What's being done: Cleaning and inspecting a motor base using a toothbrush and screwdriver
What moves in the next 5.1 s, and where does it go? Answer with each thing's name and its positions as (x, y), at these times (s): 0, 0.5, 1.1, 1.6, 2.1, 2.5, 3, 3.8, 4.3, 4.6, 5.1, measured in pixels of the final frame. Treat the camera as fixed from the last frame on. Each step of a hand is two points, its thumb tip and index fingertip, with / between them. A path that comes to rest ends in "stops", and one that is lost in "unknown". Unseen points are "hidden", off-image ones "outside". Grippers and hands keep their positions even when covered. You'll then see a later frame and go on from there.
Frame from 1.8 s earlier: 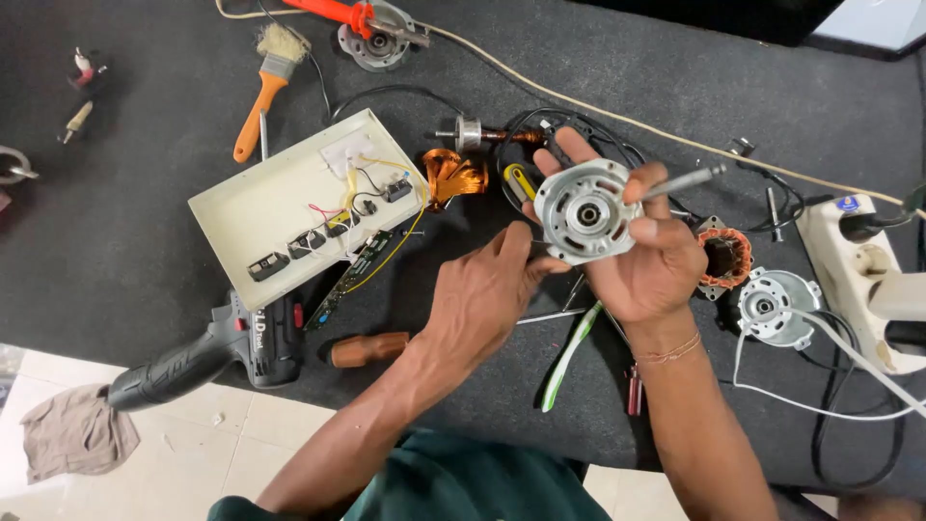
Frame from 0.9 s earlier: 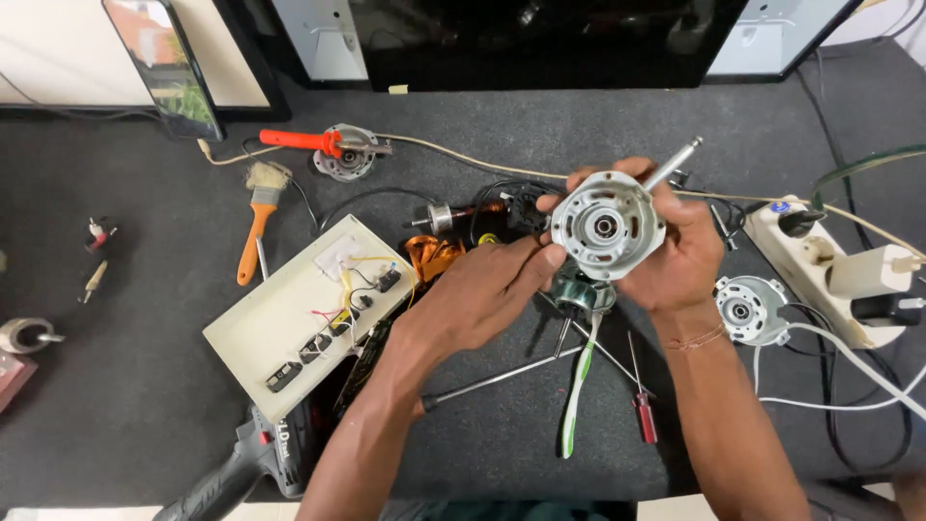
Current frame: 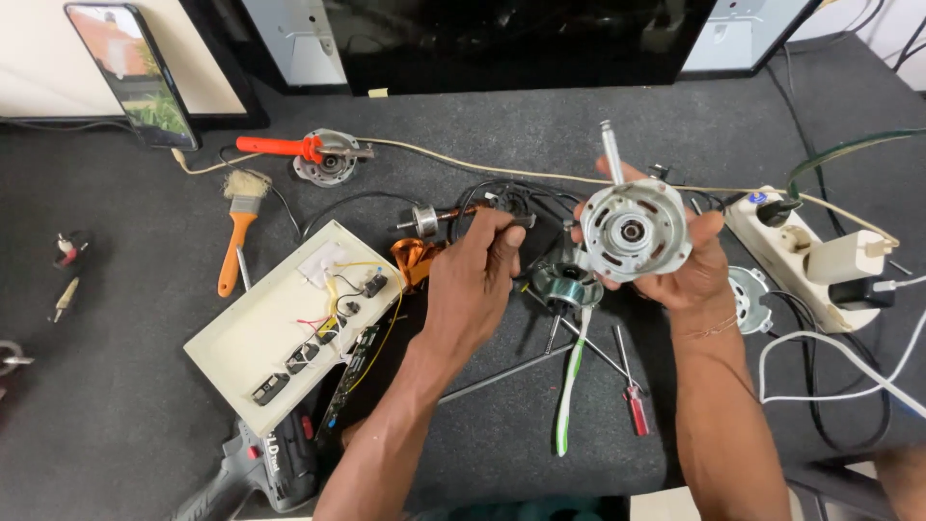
silver motor base with bearing and side pin: (635, 229) (631, 238) (645, 239) (624, 254) stops
small dark metal scraping tool: (521, 221) (548, 238) (567, 270) (560, 264) (554, 258) (567, 269) (568, 267) (570, 270) (569, 268) (565, 264) (561, 264)
left hand: (517, 240)/(519, 238) (542, 255)/(535, 250) (600, 308)/(546, 272) (589, 289)/(545, 279) (588, 290)/(537, 277) (591, 288)/(545, 282) (589, 285)/(546, 274) (592, 285)/(548, 275) (589, 282)/(546, 273) stops
right hand: (715, 220)/(595, 167) (727, 197)/(579, 179) (701, 247)/(581, 191) (666, 221)/(564, 221) (667, 217)/(566, 221) (664, 223)/(572, 231) (655, 218)/(585, 243) (658, 216)/(604, 259) (658, 216)/(604, 264) (658, 213)/(609, 267) (660, 214)/(612, 266)

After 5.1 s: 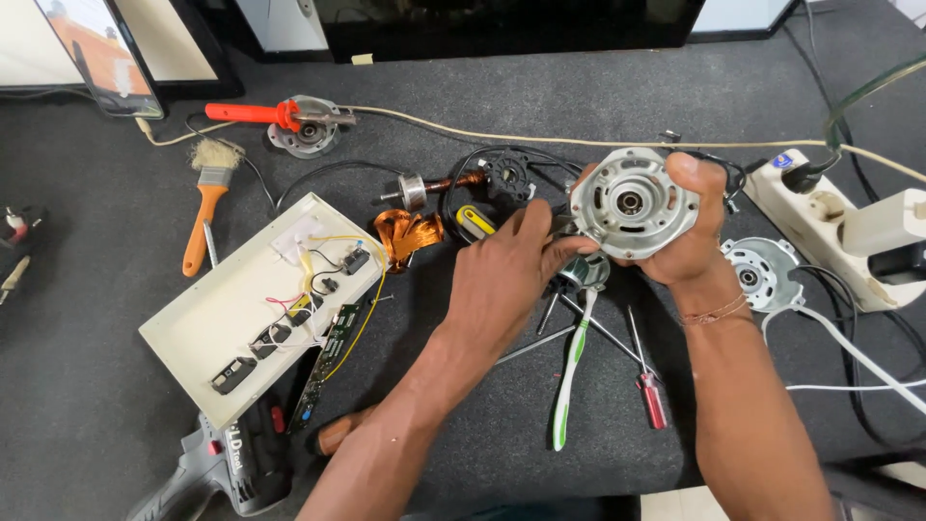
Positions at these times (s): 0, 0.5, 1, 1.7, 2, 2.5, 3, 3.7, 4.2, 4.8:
right hand: (680, 152)/(623, 219) (677, 152)/(620, 216) (672, 154)/(620, 222) (682, 153)/(595, 209) (685, 146)/(628, 222) (682, 148)/(612, 221) (674, 156)/(621, 225) (684, 150)/(629, 214) (683, 142)/(630, 215) (685, 146)/(604, 207)

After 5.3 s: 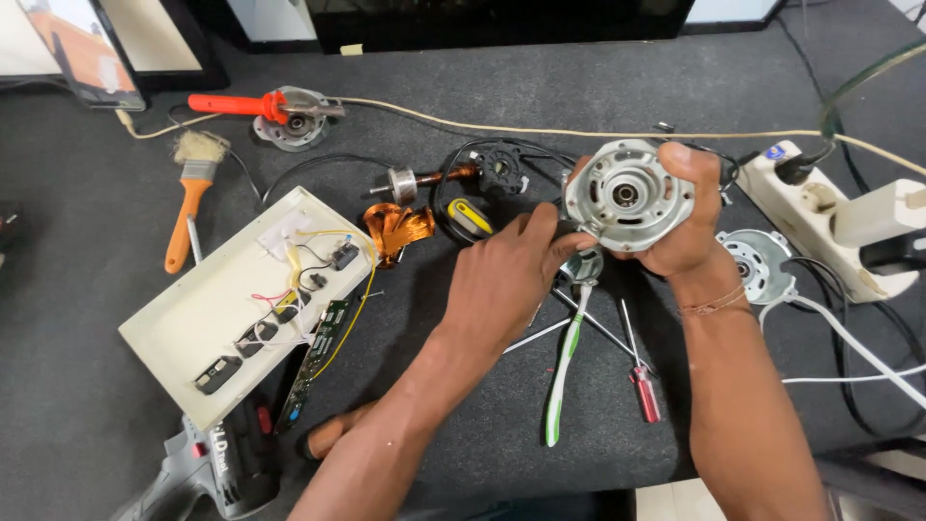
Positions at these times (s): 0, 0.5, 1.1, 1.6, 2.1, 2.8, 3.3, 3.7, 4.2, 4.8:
silver motor base with bearing and side pin: (628, 195) (631, 200) (635, 202) (634, 199) (634, 199) (633, 201) (602, 202) (594, 211) (621, 191) (614, 187)
small dark metal scraping tool: (567, 227) (562, 223) (564, 225) (559, 222) (561, 225) (567, 231) (553, 224) (544, 222) (550, 218) (553, 233)
left hand: (594, 242)/(542, 239) (596, 245)/(537, 240) (599, 250)/(537, 244) (597, 250)/(536, 246) (597, 245)/(536, 245) (601, 256)/(538, 252) (578, 250)/(523, 225) (572, 252)/(517, 229) (600, 262)/(527, 250) (595, 249)/(530, 245)
right hand: (678, 137)/(601, 211) (678, 140)/(618, 225) (681, 138)/(611, 214) (682, 134)/(619, 216) (672, 142)/(631, 220) (695, 145)/(617, 218) (639, 200)/(564, 164) (613, 226)/(558, 164) (683, 148)/(609, 208) (654, 169)/(568, 175)

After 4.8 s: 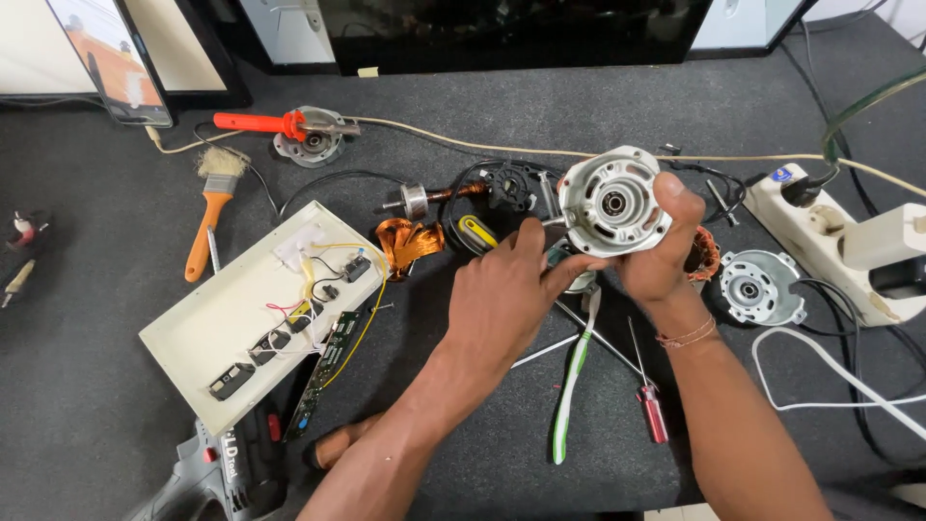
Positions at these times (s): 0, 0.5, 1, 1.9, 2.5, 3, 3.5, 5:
silver motor base with bearing and side pin: (615, 203) (612, 205) (587, 219) (581, 223) (571, 224) (585, 214) (589, 207) (567, 216)
small dark metal scraping tool: (556, 246) (554, 243) (542, 231) hidden hidden hidden (547, 222) (536, 226)
left hand: (597, 263)/(533, 258) (590, 261)/(526, 256) (552, 244)/(514, 233) (580, 262)/(532, 254) (579, 264)/(529, 250) (588, 266)/(537, 255) (581, 264)/(522, 252) (549, 261)/(511, 236)
right hand: (654, 185)/(570, 190) (649, 216)/(572, 157) (595, 251)/(550, 159) (595, 251)/(541, 176) (581, 251)/(533, 184) (616, 210)/(543, 179) (623, 200)/(543, 172) (577, 210)/(531, 192)

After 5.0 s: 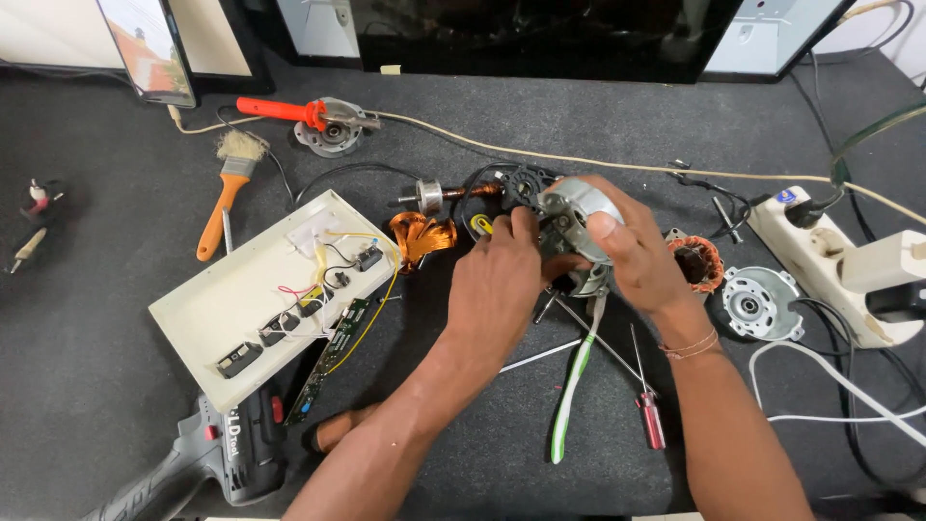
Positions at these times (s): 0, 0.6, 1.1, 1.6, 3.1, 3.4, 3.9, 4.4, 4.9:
left hand: (559, 263)/(523, 237) (583, 266)/(523, 243) (538, 264)/(525, 249) (552, 253)/(520, 246) (564, 259)/(515, 243) (583, 268)/(512, 236) (524, 264)/(524, 228) (564, 259)/(523, 245) (581, 261)/(527, 249)
right hand: (594, 212)/(549, 193) (599, 209)/(555, 188) (570, 218)/(544, 188) (573, 217)/(547, 189) (565, 223)/(546, 198) (574, 219)/(548, 197) (571, 218)/(547, 196) (566, 222)/(545, 200) (582, 212)/(550, 192)

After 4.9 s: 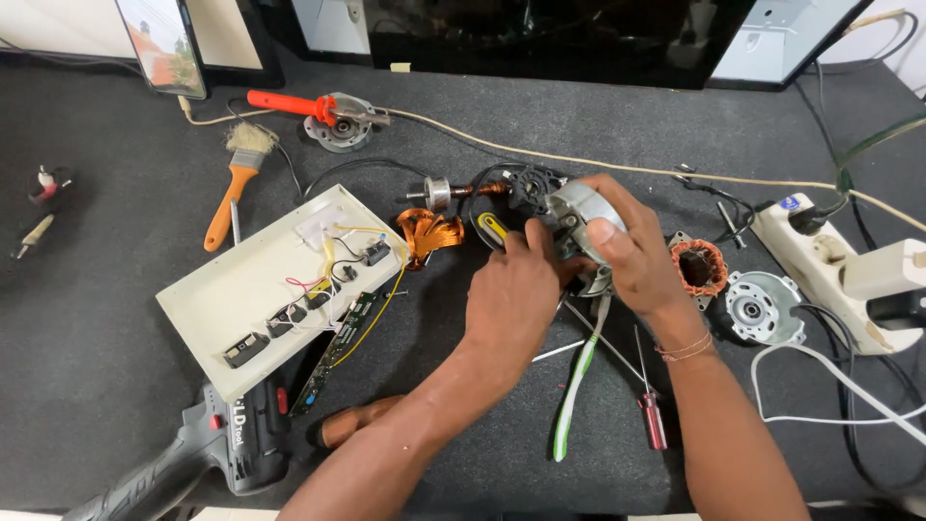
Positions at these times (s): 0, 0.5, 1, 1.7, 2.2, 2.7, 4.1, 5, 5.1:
left hand: (587, 262)/(534, 249) (597, 262)/(546, 250) (593, 268)/(539, 247) (598, 269)/(544, 251) (595, 261)/(545, 245) (590, 275)/(549, 249) (572, 253)/(536, 241) (590, 264)/(553, 253) (581, 261)/(540, 229)
right hand: (592, 212)/(560, 192) (609, 214)/(564, 194) (589, 218)/(557, 194) (594, 224)/(562, 201) (610, 220)/(564, 193) (595, 228)/(559, 199) (578, 226)/(552, 186) (626, 206)/(572, 183) (628, 208)/(572, 181)

